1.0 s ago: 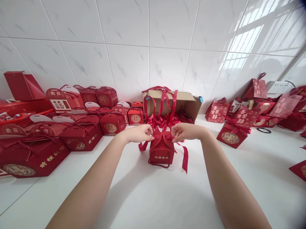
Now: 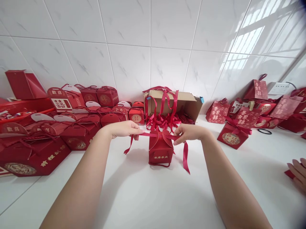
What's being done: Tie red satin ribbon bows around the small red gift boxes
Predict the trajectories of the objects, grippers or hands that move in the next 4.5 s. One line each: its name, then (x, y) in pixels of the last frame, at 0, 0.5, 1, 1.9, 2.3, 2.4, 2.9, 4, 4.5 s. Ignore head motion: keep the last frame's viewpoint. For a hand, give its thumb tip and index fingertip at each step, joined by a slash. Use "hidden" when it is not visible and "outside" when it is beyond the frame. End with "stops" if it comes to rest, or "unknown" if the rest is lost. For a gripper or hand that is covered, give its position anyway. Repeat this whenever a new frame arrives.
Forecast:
small red gift box with cord handles: (161, 150) (160, 149) (161, 150) (158, 153) (158, 167) stops
red satin ribbon: (161, 135) (164, 132) (165, 130) (165, 129) (168, 134) (168, 134) (162, 109) (158, 124) (158, 124)
left hand: (147, 131)/(139, 140) (145, 120)/(139, 127) (133, 100)/(139, 105) (137, 93)/(147, 93) (141, 98)/(146, 96) (142, 100)/(146, 97) (155, 109)/(152, 94) (157, 114)/(156, 112) (160, 122)/(157, 117)
right hand: (176, 144)/(185, 142) (178, 119)/(179, 127) (188, 99)/(179, 108) (201, 91)/(178, 95) (184, 106)/(179, 98) (184, 106)/(180, 98) (170, 112)/(170, 102) (174, 117)/(160, 122) (171, 117)/(158, 123)

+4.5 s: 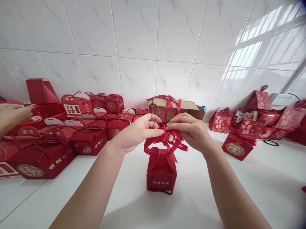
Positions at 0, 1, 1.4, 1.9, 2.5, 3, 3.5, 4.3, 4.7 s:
red satin ribbon: (164, 132) (163, 130) (163, 130) (163, 131) (165, 126) (162, 156) (162, 159) stops
left hand: (166, 130)/(163, 125) (167, 134)/(163, 123) (165, 130)/(162, 121) (164, 125)/(164, 120) (153, 121)/(149, 113) (108, 150)/(112, 147) (149, 163)/(150, 151) (151, 156)/(156, 146) (152, 161)/(151, 152)
right hand: (176, 126)/(164, 131) (175, 127)/(163, 132) (175, 129)/(163, 132) (175, 129)/(163, 132) (186, 132)/(176, 127) (216, 161)/(214, 164) (178, 159)/(174, 146) (173, 156)/(173, 142) (172, 160)/(171, 148)

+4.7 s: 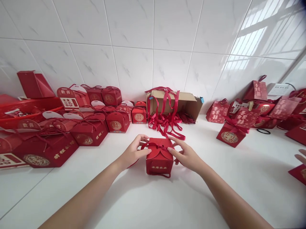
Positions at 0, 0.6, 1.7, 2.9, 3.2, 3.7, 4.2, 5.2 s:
small red gift box with cord handles: (160, 159) (160, 159) (162, 162) (163, 161) (161, 161) (161, 167) stops
red satin ribbon: (159, 147) (160, 148) (171, 137) (164, 140) (162, 141) (159, 140) (161, 143) (161, 147)
left hand: (150, 148)/(149, 141) (151, 149)/(144, 153) (168, 139)/(167, 132) (157, 139)/(152, 135) (157, 142)/(148, 150) (166, 129)/(161, 140) (160, 148)/(160, 142) (160, 146)/(159, 146)
right hand: (169, 147)/(168, 137) (170, 146)/(179, 155) (185, 133)/(184, 144) (165, 141)/(166, 144) (164, 143)/(165, 145) (162, 149)/(161, 149) (163, 145)/(162, 150) (165, 149)/(159, 147)

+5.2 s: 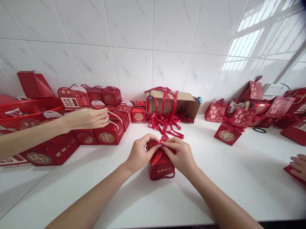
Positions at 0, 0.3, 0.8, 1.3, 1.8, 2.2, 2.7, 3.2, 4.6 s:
small red gift box with cord handles: (161, 165) (161, 164) (161, 162) (161, 174) (157, 178) (164, 175) (165, 171) (162, 168) (164, 171)
red satin ribbon: (161, 144) (162, 144) (161, 145) (161, 159) (159, 161) (164, 157) (161, 162) (160, 157) (162, 157)
left hand: (160, 144)/(158, 143) (158, 143)/(160, 143) (159, 146)/(160, 146) (158, 153)/(157, 155) (157, 157)/(160, 156) (161, 155)/(163, 156) (159, 153)/(159, 157) (155, 148)/(152, 156) (159, 149)/(156, 146)
right hand: (164, 146)/(159, 145) (163, 146)/(161, 149) (162, 148)/(158, 149) (174, 162)/(170, 154) (171, 155)/(159, 152) (175, 150)/(161, 147) (177, 152)/(160, 156) (176, 154)/(160, 159) (172, 149)/(163, 163)

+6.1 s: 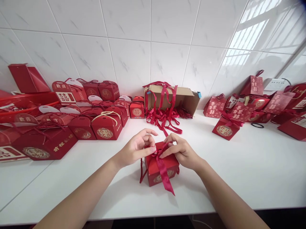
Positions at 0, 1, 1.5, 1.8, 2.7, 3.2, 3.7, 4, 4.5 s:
left hand: (156, 149)/(158, 136) (157, 143)/(154, 138) (166, 148)/(163, 149) (164, 149)/(162, 151) (156, 141)/(156, 139) (158, 151)/(158, 139) (153, 146)/(156, 136) (154, 144)/(152, 136) (157, 146)/(156, 144)
right hand: (172, 148)/(160, 158) (172, 142)/(167, 144) (173, 142)/(168, 144) (176, 140)/(171, 144) (165, 139)/(171, 146) (164, 148)/(163, 142) (158, 152)/(158, 153) (159, 153)/(159, 155) (170, 147)/(169, 144)

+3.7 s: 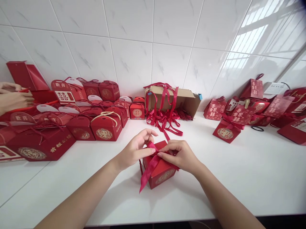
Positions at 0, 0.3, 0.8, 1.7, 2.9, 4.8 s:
small red gift box with cord handles: (160, 167) (159, 166) (159, 165) (159, 167) (157, 165) (200, 125)
red satin ribbon: (156, 155) (157, 155) (160, 153) (160, 155) (161, 154) (198, 117)
left hand: (155, 148)/(157, 138) (155, 146)/(153, 137) (159, 148)/(158, 146) (163, 155)/(160, 155) (161, 155)/(158, 155) (145, 134)/(145, 134)
right hand: (159, 155)/(159, 156) (160, 155)/(160, 158) (171, 150)/(170, 146) (172, 144)/(174, 147) (171, 160)/(163, 160) (195, 127)/(209, 117)

